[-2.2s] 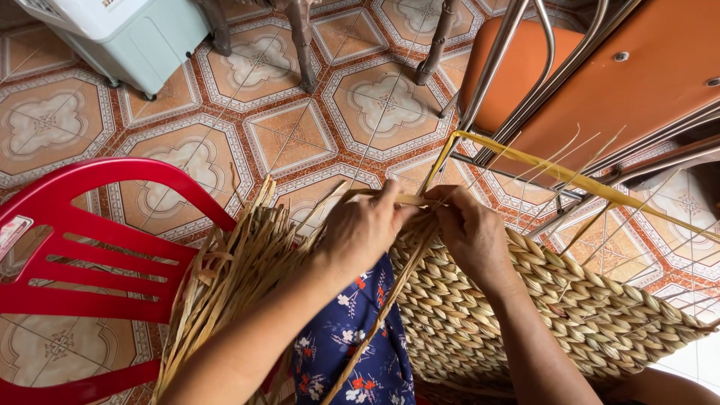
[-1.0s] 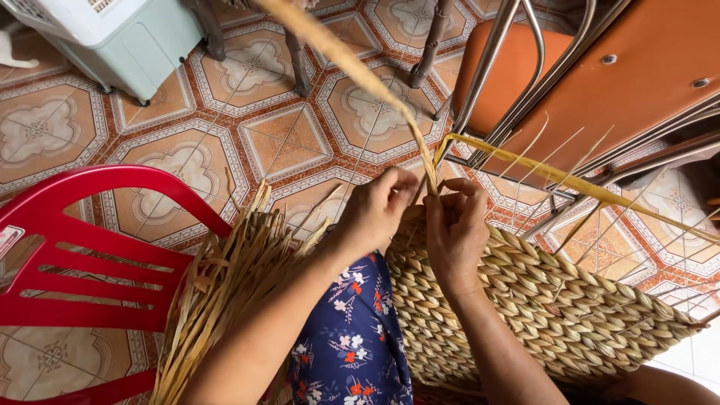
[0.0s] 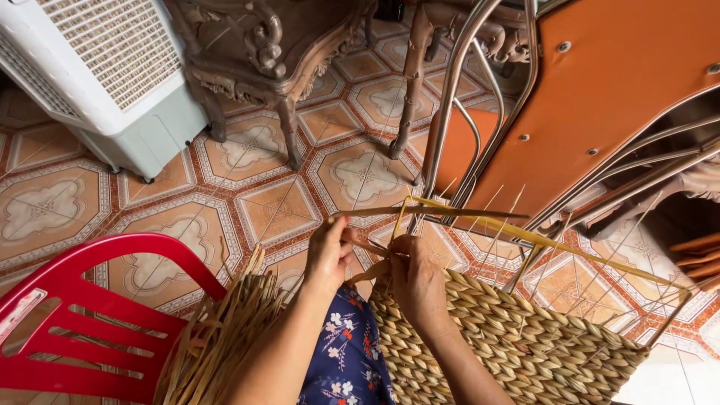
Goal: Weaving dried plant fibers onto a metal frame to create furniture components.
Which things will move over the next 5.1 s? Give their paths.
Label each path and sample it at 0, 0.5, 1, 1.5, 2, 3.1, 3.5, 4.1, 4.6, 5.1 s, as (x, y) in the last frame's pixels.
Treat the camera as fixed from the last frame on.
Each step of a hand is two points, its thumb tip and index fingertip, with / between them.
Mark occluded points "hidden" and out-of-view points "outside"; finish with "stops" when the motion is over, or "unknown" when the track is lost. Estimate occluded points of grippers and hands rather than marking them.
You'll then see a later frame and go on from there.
metal frame with woven fiber panel: (506, 326) (506, 324) (491, 333) (493, 342) (496, 343) (503, 334) (496, 339) (494, 332) stops
dried fiber strand: (411, 210) (337, 201) (314, 238) (303, 240) (295, 211) (323, 241) (278, 250) (382, 311) (394, 324) (390, 325)
dried fiber strand: hidden hidden hidden hidden hidden (426, 184) (441, 247) (410, 371) (437, 277) (494, 325)
left hand: (347, 219)/(355, 222) (317, 206)/(331, 214) (276, 215)/(302, 226) (397, 328)/(379, 297) (375, 258)/(385, 259) (383, 239)/(396, 261) (376, 245)/(377, 255) (392, 258)/(397, 257) (387, 262)/(409, 253) (396, 254)/(401, 255)
right hand: (397, 254)/(399, 245) (395, 255)/(399, 248) (395, 256)/(398, 248) (366, 268)/(393, 260) (365, 239)/(378, 241) (415, 251)/(425, 240) (442, 287)/(430, 280) (397, 372)/(382, 358) (461, 288)/(451, 282) (465, 279)/(452, 262)

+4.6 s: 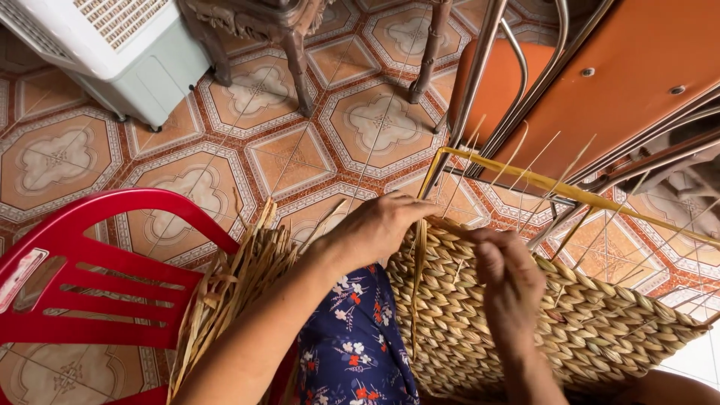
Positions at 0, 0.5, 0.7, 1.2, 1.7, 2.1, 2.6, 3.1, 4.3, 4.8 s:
metal frame with woven fiber panel: (529, 295) (530, 295) (534, 302) (523, 298) (525, 295) (525, 295) (527, 298) (526, 292) (523, 298) (516, 278)
dried fiber strand: (417, 281) (413, 282) (416, 287) (410, 292) (411, 280) (414, 280) (413, 282) (412, 284) (553, 250) (515, 263)
dried fiber strand: (467, 234) (530, 288) (499, 309) (538, 275) (471, 237) (513, 282) (483, 285) (463, 239) hidden hidden
left hand: (411, 216)/(437, 207) (422, 208)/(428, 209) (422, 217)/(432, 209) (426, 207)/(425, 215) (412, 208)/(426, 205) (417, 207)/(421, 210) (420, 209)/(437, 200) (420, 202)/(438, 207) (442, 222)/(440, 212) (477, 211)/(489, 213)
right hand: (495, 246)/(482, 240) (501, 238)/(487, 218) (452, 216)/(448, 196) (428, 256)/(425, 240) (471, 246)/(480, 241) (431, 265)/(439, 226) (432, 231)/(434, 214) (453, 248)/(470, 216) (484, 230)/(477, 213) (513, 261)/(506, 257)

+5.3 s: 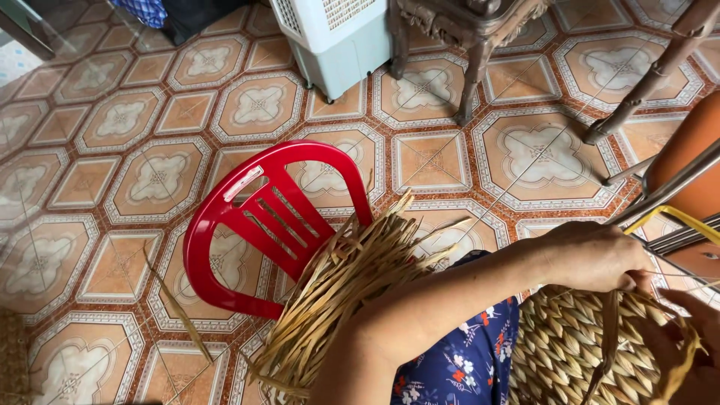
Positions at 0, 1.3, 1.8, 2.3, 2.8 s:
metal frame with woven fiber panel: (641, 343) (662, 391) (648, 380) stops
dried fiber strand: (608, 343) outside (597, 353) (594, 346) (659, 354)
dried fiber strand: hidden hidden (644, 329) (640, 333) (665, 328)
left hand: (640, 287)/(647, 292) (594, 275)/(595, 268) (597, 283)/(603, 281) (588, 263)/(586, 256) (613, 301)/(608, 291)
right hand: (685, 334)/(690, 336) (630, 299)/(624, 289) (648, 338)/(676, 318) (623, 351)/(642, 348) (693, 348)/(702, 339)

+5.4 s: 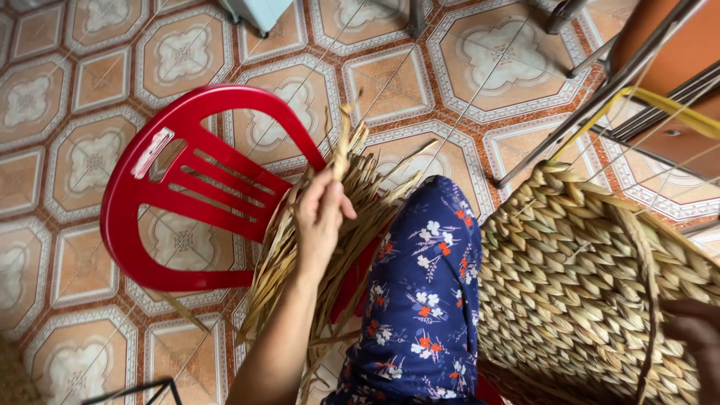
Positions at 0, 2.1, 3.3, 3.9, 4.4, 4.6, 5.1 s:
metal frame with woven fiber panel: (608, 264) (608, 264) (608, 264) (616, 304) (606, 301) (610, 302) (616, 304)
dried fiber strand: (650, 287) (650, 287) (650, 287) (650, 287) (650, 287) (650, 287) (644, 331)
dried fiber strand: (664, 231) (664, 231) (664, 231) (668, 284) (621, 258) (622, 253) (614, 239)
long dried fiber strand: (335, 186) (381, 206) outside outside outside outside outside
left hand: (338, 185)/(348, 170) (390, 182)/(398, 178) (677, 326)/(683, 319) outside (661, 267)/(670, 254) (687, 299)/(694, 282) (620, 219)/(628, 202)
right hand: (657, 320)/(641, 301) (629, 309)/(626, 302) outside outside (693, 313)/(700, 295) (679, 307)/(687, 285) (684, 279)/(694, 268)

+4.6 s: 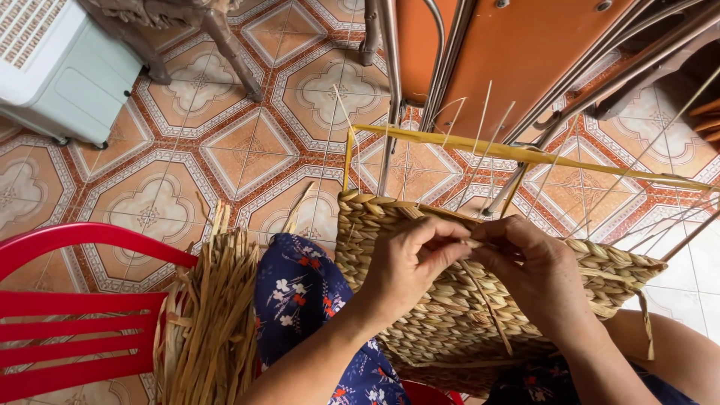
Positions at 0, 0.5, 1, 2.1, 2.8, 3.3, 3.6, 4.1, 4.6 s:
dried fiber strand: (481, 292) (472, 285) (467, 291) hidden hidden hidden hidden hidden hidden
long dried fiber strand: (591, 272) (572, 266) (552, 257) (570, 170) (503, 294) (554, 286) (549, 246) (559, 244) (588, 241)
left hand: (465, 252)/(464, 237) (409, 209)/(405, 195) (414, 217)/(409, 212) (432, 211)/(428, 200) (448, 210)/(452, 203) (447, 199)/(442, 191) (456, 225)/(468, 219) (439, 212)/(446, 199) (450, 202)/(463, 202)
right hand: (478, 256)/(477, 236) (465, 235)/(468, 224) (437, 217)/(442, 207) (469, 215)/(467, 205) (483, 237)/(497, 220) (474, 253)/(491, 228) (506, 230)/(507, 212) (472, 216)/(470, 196) (506, 252)/(507, 225)

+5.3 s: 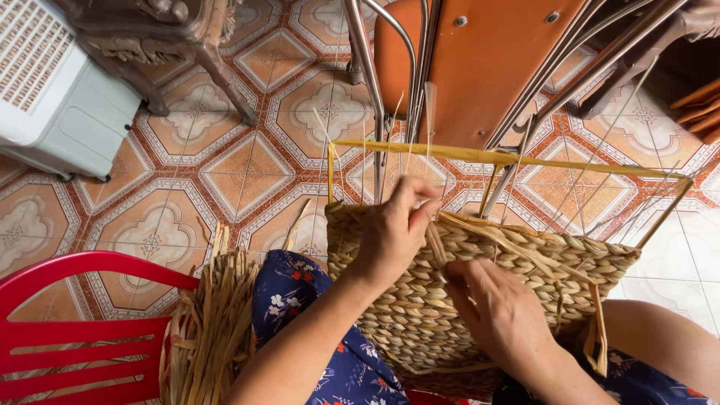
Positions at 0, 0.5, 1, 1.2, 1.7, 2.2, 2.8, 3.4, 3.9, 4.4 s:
long dried fiber strand: (534, 256) (550, 196) (509, 306) (494, 289) (488, 257) (593, 168) (579, 224) (584, 209) (540, 293) (500, 220)
left hand: (439, 203)/(432, 194) (450, 217)/(446, 210) (465, 211)/(467, 209) (461, 210)/(465, 205) (464, 215)/(469, 209) (475, 213)/(464, 214) (467, 222)/(462, 220) (466, 215)/(472, 214) (461, 223)/(465, 225) (445, 220)/(448, 224)
right hand: (459, 279)/(465, 265) (489, 230)/(490, 217) (503, 235)/(516, 211) (508, 243)/(523, 237) (487, 265)/(501, 245) unknown

